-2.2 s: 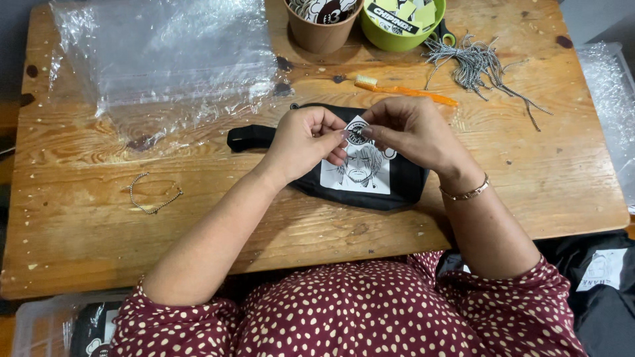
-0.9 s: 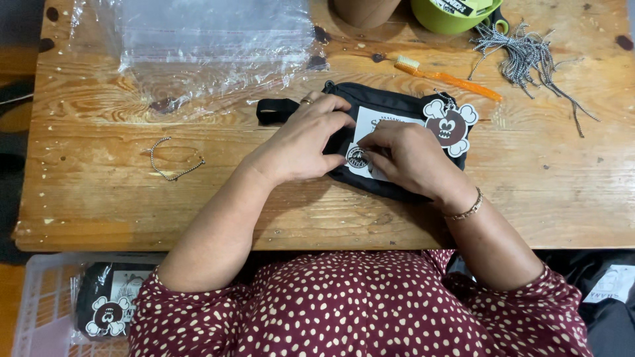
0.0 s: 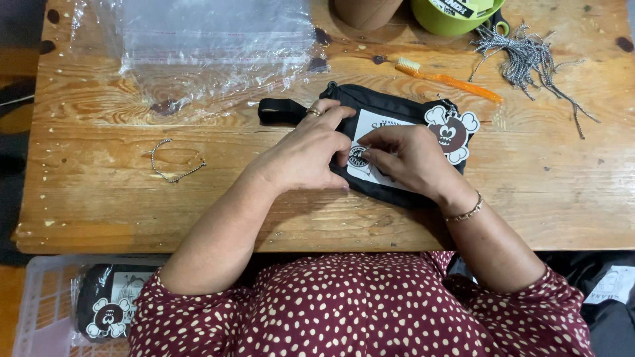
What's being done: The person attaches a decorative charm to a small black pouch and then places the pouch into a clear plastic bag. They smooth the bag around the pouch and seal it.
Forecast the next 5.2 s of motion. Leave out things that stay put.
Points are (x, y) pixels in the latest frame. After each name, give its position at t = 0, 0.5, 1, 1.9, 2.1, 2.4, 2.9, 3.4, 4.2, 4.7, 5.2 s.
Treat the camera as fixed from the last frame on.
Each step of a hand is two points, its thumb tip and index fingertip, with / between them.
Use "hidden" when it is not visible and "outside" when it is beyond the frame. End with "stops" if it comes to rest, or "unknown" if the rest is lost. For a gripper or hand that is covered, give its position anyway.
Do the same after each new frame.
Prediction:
black zip pouch with skull charm: (383, 143) (384, 142) (384, 142) (395, 156) (400, 157) (408, 158) (405, 163) (382, 162) (383, 177) (385, 182) (385, 184)
left hand: (347, 190)/(338, 166) (351, 173)/(346, 146) (346, 156)/(346, 146) (357, 151)/(350, 141) (346, 132)/(340, 122) (327, 112)/(322, 102) (369, 120)/(353, 101) (355, 98)/(361, 92) (371, 109)/(382, 98) (378, 111)/(391, 104) (381, 115)/(394, 107)
right hand: (367, 155)/(360, 143) (365, 156)/(359, 145) (363, 157)/(359, 146) (418, 124)/(419, 103) (437, 134)/(436, 112) (453, 146)/(451, 119) (432, 134)/(431, 113) (432, 139)/(427, 126) (423, 66)/(389, 63) (409, 98)/(391, 71) (399, 122)/(381, 85)

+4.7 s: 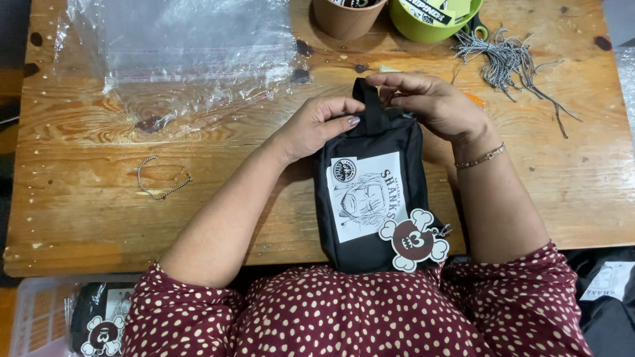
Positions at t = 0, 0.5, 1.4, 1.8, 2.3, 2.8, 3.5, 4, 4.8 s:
black zip pouch with skull charm: (371, 190) (371, 193) (372, 191) (374, 185) (370, 179) (367, 177) (374, 163) (374, 157) (382, 156)
left hand: (360, 121)/(373, 114) (363, 126)/(375, 117) (359, 120)/(368, 107) (353, 110)/(359, 99) (347, 107)/(351, 95) (340, 106)/(344, 97) (338, 96)/(344, 82) (340, 111)/(342, 87) (350, 115)/(350, 94)
right hand: (391, 106)/(371, 81) (382, 131)/(363, 95) (379, 155)/(372, 141) (391, 155)/(383, 143) (397, 156)/(390, 156) (415, 116)/(399, 141) (396, 135)/(407, 102) (404, 130)/(412, 86) (413, 127)/(409, 85)

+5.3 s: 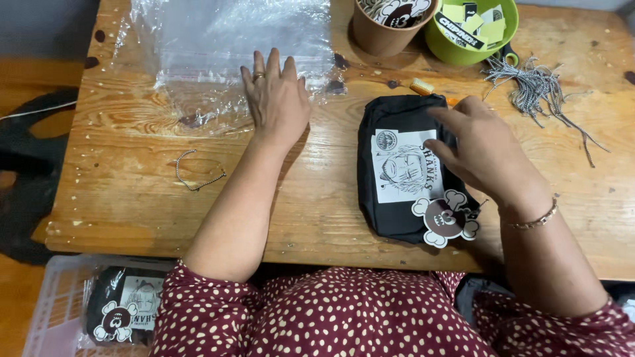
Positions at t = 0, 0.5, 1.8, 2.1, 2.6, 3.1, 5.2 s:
clear plastic bag: (243, 35) (243, 35) (236, 44) (232, 39) (233, 33) (236, 32) (369, 93)
left hand: (301, 82)/(292, 59) (265, 62)/(260, 41) (279, 72)/(269, 53) (293, 71)/(287, 58) (312, 68)/(286, 49) (303, 80)/(298, 92) (319, 105)/(315, 96)
right hand: (429, 144)/(430, 110) (282, 67)/(279, 44) (286, 59)/(297, 56) (274, 40)/(283, 48) (282, 1)/(289, 18) outside outside

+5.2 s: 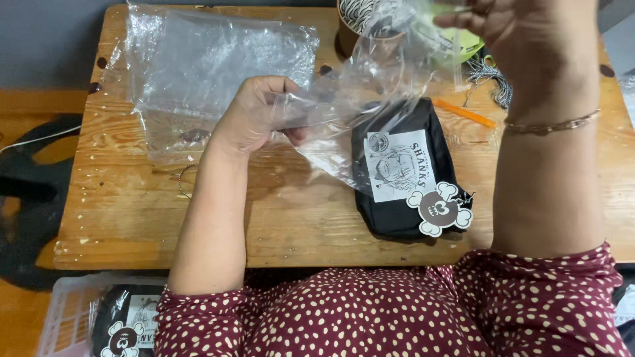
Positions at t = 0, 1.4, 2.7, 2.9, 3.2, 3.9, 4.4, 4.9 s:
clear plastic bag: (357, 99) (327, 88) (320, 136) (320, 134) (325, 130) (292, 138) (270, 149) (268, 140)
left hand: (311, 112)/(307, 105) (255, 77)/(260, 75) (394, 191)/(379, 112) (389, 184)/(383, 120) (385, 208)/(393, 125) (363, 164)/(355, 131) (355, 151)/(350, 151) (363, 154)/(366, 153)
right hand: outside (321, 173)/(325, 154) (400, 113)/(411, 115) (414, 108)/(402, 110) (437, 84)/(420, 91) (389, 152)/(394, 130) (369, 163)/(365, 156) (366, 168)/(374, 139)

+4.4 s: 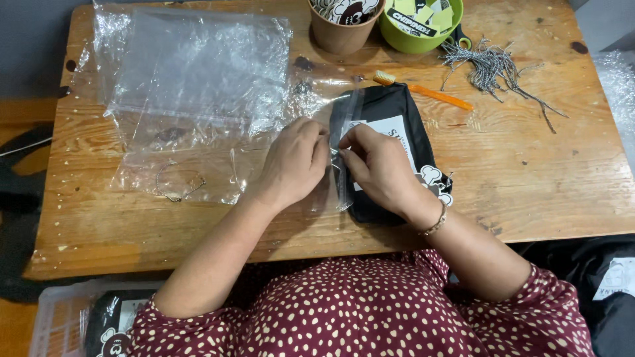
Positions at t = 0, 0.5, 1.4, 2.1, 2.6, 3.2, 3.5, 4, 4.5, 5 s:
black zip pouch with skull charm: (395, 144) (395, 144) (395, 144) (395, 144) (395, 144) (395, 144) (395, 144) (395, 144) (371, 141) (380, 145)
clear plastic bag: (243, 144) (240, 135) (236, 128) (234, 124) (233, 125) (220, 115) (215, 89) (219, 100) (226, 103) (228, 101)
left hand: (329, 140)/(326, 141) (337, 142)/(340, 142) (323, 141)/(328, 134) (334, 156)/(310, 116) (329, 155)/(315, 118) (286, 138)/(294, 112) (275, 131)/(289, 127) (299, 140)/(315, 130) (301, 143)/(318, 132) (304, 142)/(320, 132)
right hand: (345, 152)/(341, 145) (341, 157)/(347, 127) (333, 154)/(357, 114) (323, 157)/(307, 116) (323, 168)/(301, 109) (320, 171)/(301, 157) (316, 171)/(300, 160) (403, 101)/(400, 78) (391, 103)/(389, 73) (397, 105)/(401, 74)

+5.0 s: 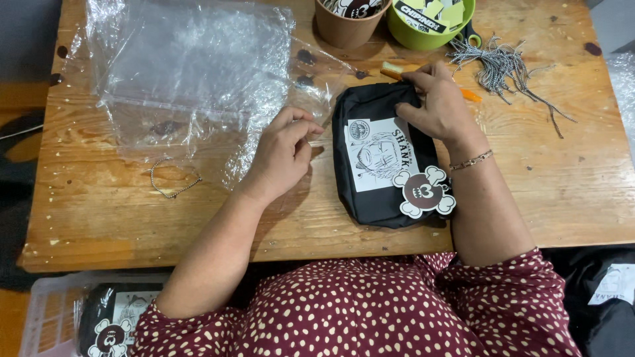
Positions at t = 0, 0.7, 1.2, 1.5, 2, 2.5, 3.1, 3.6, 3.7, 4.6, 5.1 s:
black zip pouch with skull charm: (384, 155) (389, 152) (382, 159) (378, 163) (404, 159) (399, 168) (385, 159) (370, 151) (369, 150) (360, 138) (365, 135)
clear plastic bag: (226, 97) (230, 98) (230, 98) (232, 101) (225, 96) (237, 108) (255, 116) (250, 109) (250, 109) (238, 92) (238, 88)
orange toothbrush: (422, 80) (475, 91) stops
left hand: (304, 141)/(321, 132) (307, 139)/(323, 130) (312, 141)/(334, 116) (311, 139)/(313, 103) (313, 129)/(321, 123) (329, 125)/(332, 122) (343, 138)/(343, 136) (340, 143)/(340, 134) (337, 150)/(331, 137) (290, 182)/(283, 162) (304, 184)/(295, 174)
right hand: (402, 106)/(407, 74) (387, 120)/(398, 75) (404, 117)/(404, 84) (407, 122)/(406, 96) (427, 115)/(421, 88) (414, 124)/(404, 95) (410, 115)/(403, 93) (397, 111)/(400, 87) (395, 109)/(403, 88) (406, 100)/(410, 89) (403, 96)/(405, 88)

